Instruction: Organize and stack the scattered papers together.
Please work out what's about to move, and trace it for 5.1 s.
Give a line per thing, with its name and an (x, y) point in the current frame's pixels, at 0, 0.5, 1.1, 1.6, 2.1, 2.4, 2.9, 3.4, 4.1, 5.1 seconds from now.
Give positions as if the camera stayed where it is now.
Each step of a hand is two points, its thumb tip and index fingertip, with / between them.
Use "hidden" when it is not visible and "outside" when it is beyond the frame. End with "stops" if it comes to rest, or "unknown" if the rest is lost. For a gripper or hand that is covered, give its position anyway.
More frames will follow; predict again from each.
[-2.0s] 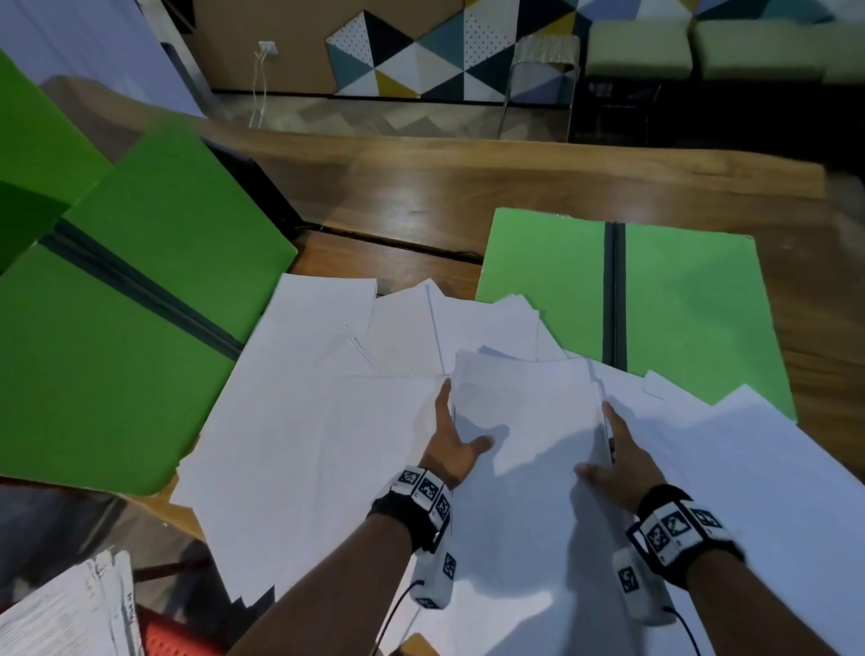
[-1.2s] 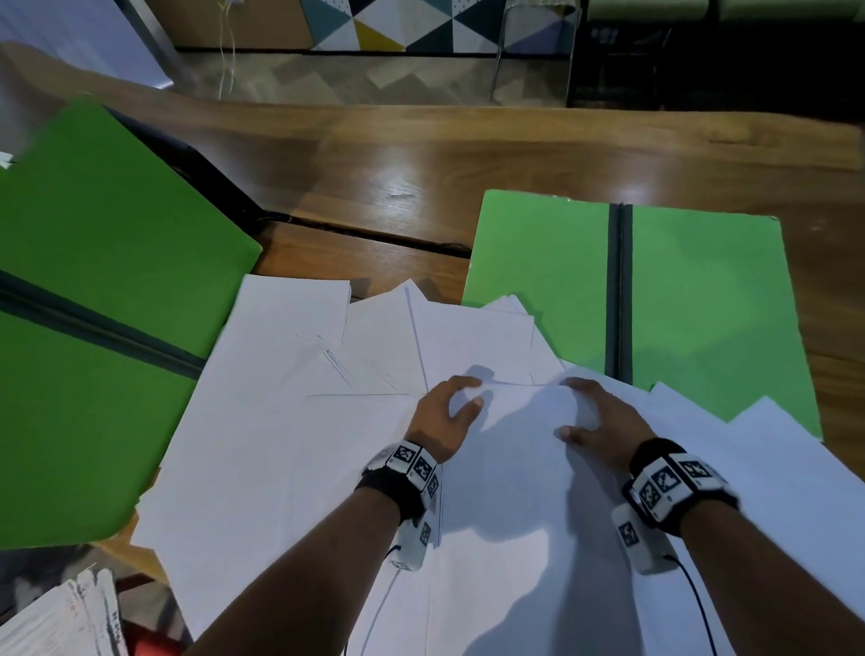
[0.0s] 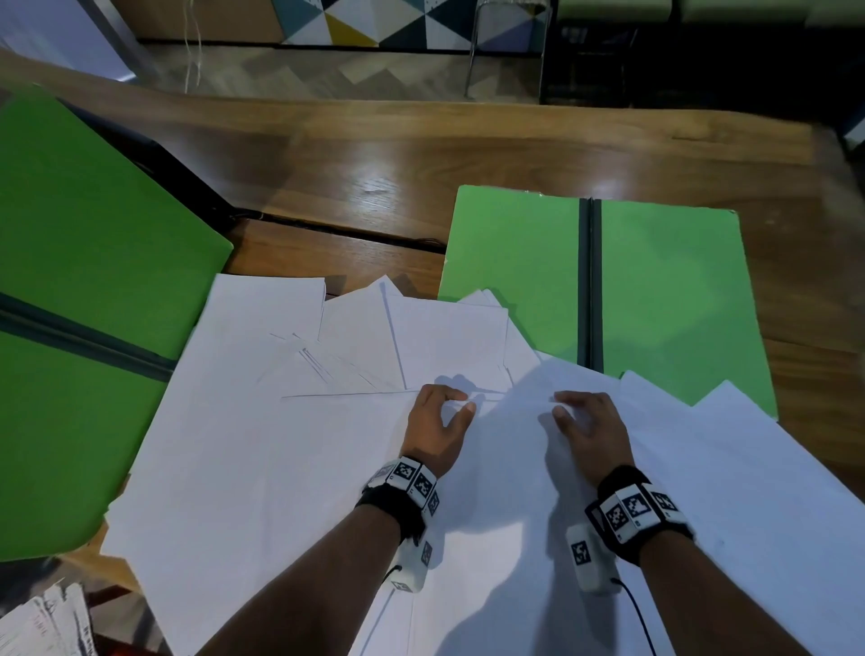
thick stack of white paper: (507, 527) (514, 530) (518, 542) (524, 544) (498, 554) (502, 562) (505, 551) (497, 557) (474, 559) (494, 547)
white paper sheet: hidden hidden hidden hidden (640, 542) (625, 538) (624, 539) (654, 558) (622, 520) hidden
few white paper sheets: hidden hidden hidden hidden hidden hidden hidden outside outside (774, 541)
left hand: (471, 403)/(464, 397) (476, 402)/(471, 391) (484, 437)/(460, 409) (492, 462)/(478, 455) (449, 472)/(431, 473) (461, 491)/(438, 474) (446, 486)/(423, 463) (448, 476)/(432, 478) (444, 481)/(424, 482) (445, 480)/(416, 467)
right hand: (556, 408)/(556, 392) (570, 408)/(570, 396) (585, 427)/(606, 416) (616, 439)/(621, 433) (649, 526)/(680, 498) (664, 559)/(690, 526) (650, 566)/(665, 546) (717, 555)/(737, 540) (690, 463)/(695, 453) (704, 482)/(729, 437)

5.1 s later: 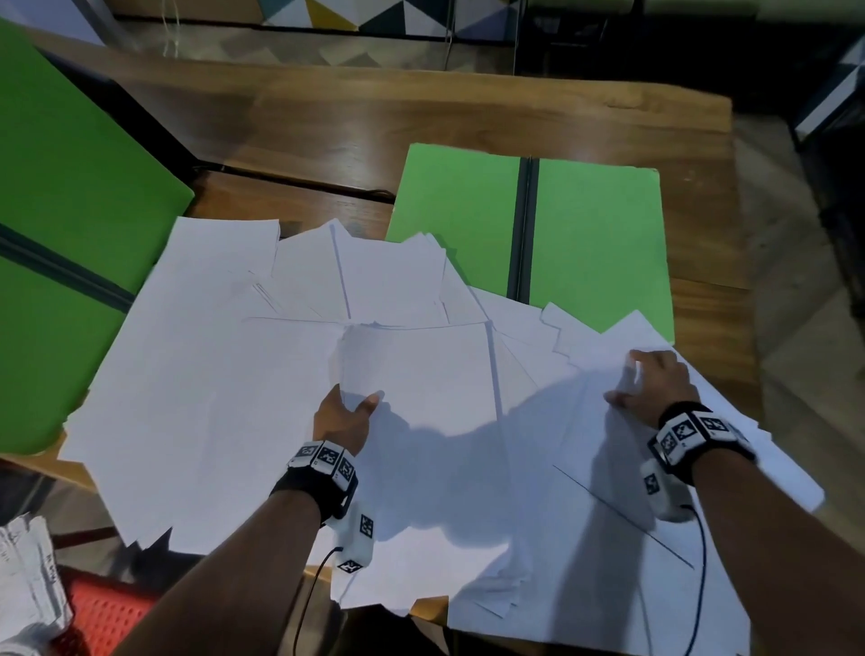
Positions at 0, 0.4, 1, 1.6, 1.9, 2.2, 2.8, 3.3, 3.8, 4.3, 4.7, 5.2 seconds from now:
few white paper sheets: (662, 440) (664, 445) (662, 454) (667, 457) (713, 412) (664, 338) (637, 494) (691, 363) (652, 531) (633, 546) (648, 570) (723, 393)
right hand: (608, 394)/(633, 358) (606, 400)/(631, 358) (693, 420)/(721, 393) (708, 438)/(723, 409) (786, 409)/(812, 388) (720, 335)/(743, 306) (694, 448)/(682, 409) (785, 365)/(798, 338) (687, 497)/(681, 486) (617, 518)/(598, 440) (602, 493)/(598, 469) (775, 372)/(796, 347)

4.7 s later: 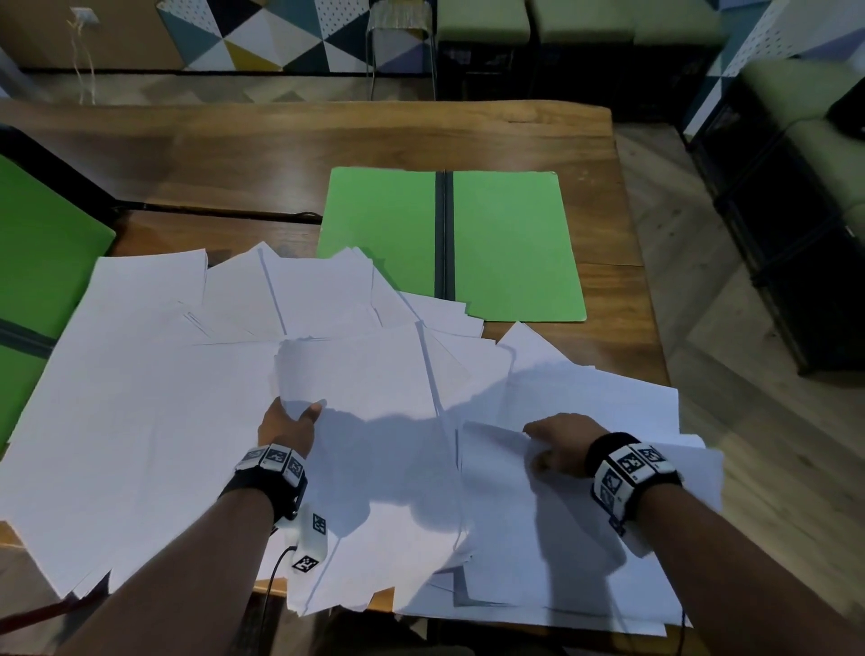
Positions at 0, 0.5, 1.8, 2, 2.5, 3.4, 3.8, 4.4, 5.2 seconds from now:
thick stack of white paper: (370, 460) (376, 458) (365, 448) (368, 444) (370, 445) (374, 446) (372, 444) (363, 437) (366, 435)
few white paper sheets: (581, 521) (614, 350) (392, 419) (385, 422) hidden hidden hidden hidden hidden
left hand: (321, 402)/(297, 401) (320, 399)/(304, 400) (302, 353)/(288, 336) (305, 351)/(290, 337) (310, 351)/(285, 332) (308, 356)/(284, 343) (315, 353)/(284, 334) (320, 339)/(304, 319) (311, 330)/(308, 334)
right hand: (535, 460)/(531, 440) (644, 323)/(661, 301) (431, 351)/(442, 354) (419, 363)/(439, 349) (422, 370)/(441, 355) (452, 386)/(461, 369) (444, 397)/(441, 373) (408, 400)/(439, 360) (445, 390)/(449, 368)

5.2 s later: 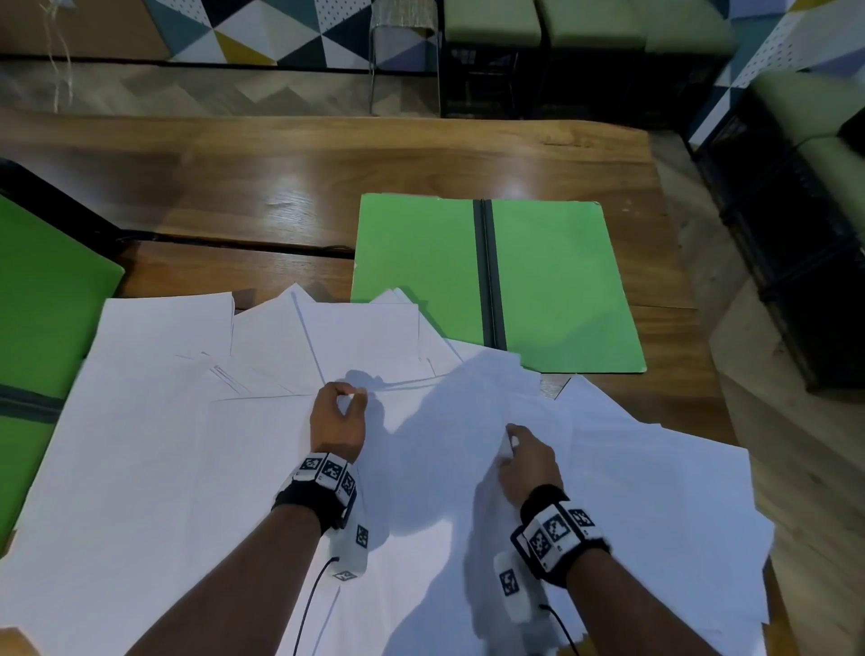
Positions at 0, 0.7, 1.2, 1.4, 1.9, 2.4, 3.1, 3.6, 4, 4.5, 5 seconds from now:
thin bunch of white paper sheets: hidden (657, 509) (657, 509) (657, 509) (657, 509) (657, 509) (657, 509) (629, 520) (632, 531) (636, 536) (640, 562)
left hand: (358, 390)/(354, 393) (375, 443)/(349, 422) (375, 468)/(336, 441) (375, 466)/(332, 437) (372, 458)/(331, 425) (372, 444)/(331, 411) (375, 436)/(337, 404) (384, 442)/(343, 410) stops
right hand: (509, 457)/(508, 428) (498, 439)/(497, 449) (496, 467)/(499, 444) (484, 440)/(496, 426) (479, 420)/(493, 375) (464, 424)/(445, 367) (455, 401)/(443, 377) (605, 513)/(585, 438) (594, 473)/(579, 445) (609, 503)/(585, 435) (605, 494)/(590, 450)

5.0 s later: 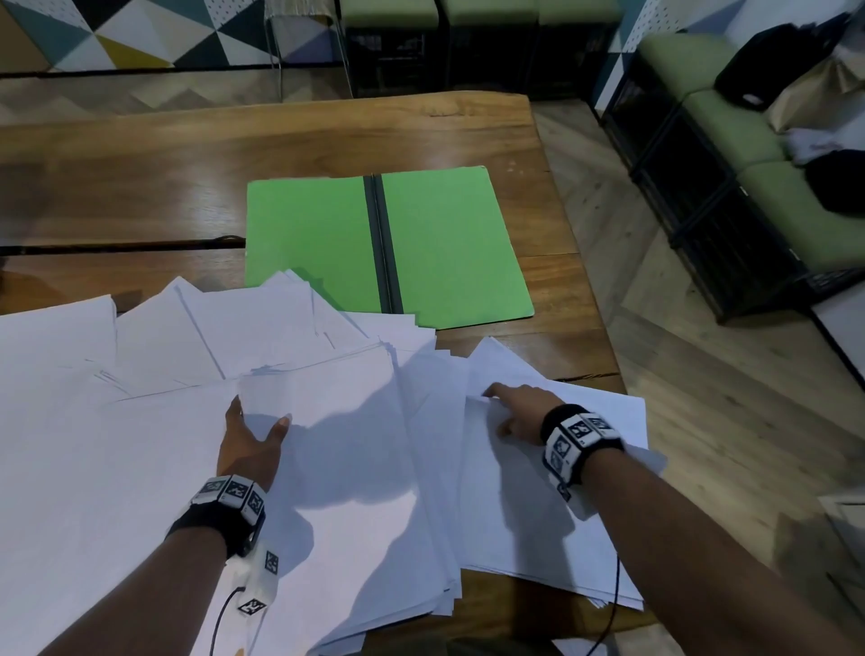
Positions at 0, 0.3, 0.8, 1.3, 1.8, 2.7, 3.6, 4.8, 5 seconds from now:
thick stack of white paper: (342, 487) (343, 487) (344, 488) (345, 488) (321, 491) (330, 482) (330, 479) (342, 478) (341, 483)
thin bunch of white paper sheets: (547, 487) (549, 462) (549, 458) (553, 433) (436, 367) (352, 447) (349, 471) hidden hidden
left hand: (286, 417)/(244, 394) (286, 417)/(243, 394) (285, 417)/(246, 393) (287, 416)/(245, 394) (268, 405)/(238, 394) (273, 417)/(229, 389) (283, 410)/(229, 380) (288, 431)/(227, 384) (287, 438)/(226, 391)
right hand: (500, 429)/(487, 393) (558, 404)/(556, 379) (549, 403)/(545, 386) (589, 357)/(579, 336) (483, 317)/(488, 330) (329, 369)/(317, 310) (307, 397)/(305, 360) (360, 399)/(395, 363) (377, 420)/(411, 382)

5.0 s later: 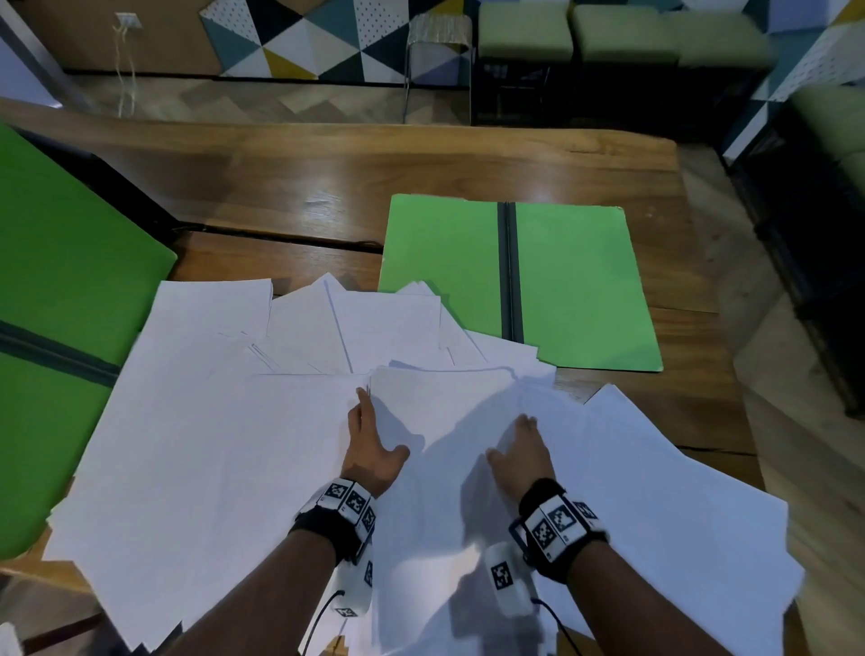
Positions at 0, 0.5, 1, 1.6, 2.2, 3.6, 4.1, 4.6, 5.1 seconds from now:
fanned bunch of white paper sheets: (662, 517) (662, 517) (655, 529) (653, 535) (637, 528) (661, 492) (742, 420) (551, 459) (494, 502)
left hand: (404, 444)/(358, 387) (399, 449)/(358, 396) (405, 450)/(357, 397) (405, 449)/(360, 397) (399, 463)/(379, 438) (398, 459)/(377, 435) (398, 459)/(377, 434) (387, 420)/(373, 425) (405, 441)/(373, 427)
right hand: (492, 446)/(527, 415) (490, 454)/(510, 433) (622, 446)/(622, 413) (677, 465)/(676, 452) (635, 477)/(675, 445) (733, 448)/(746, 441) (858, 396)/outside (620, 422)/(634, 419) (558, 483)/(566, 473)

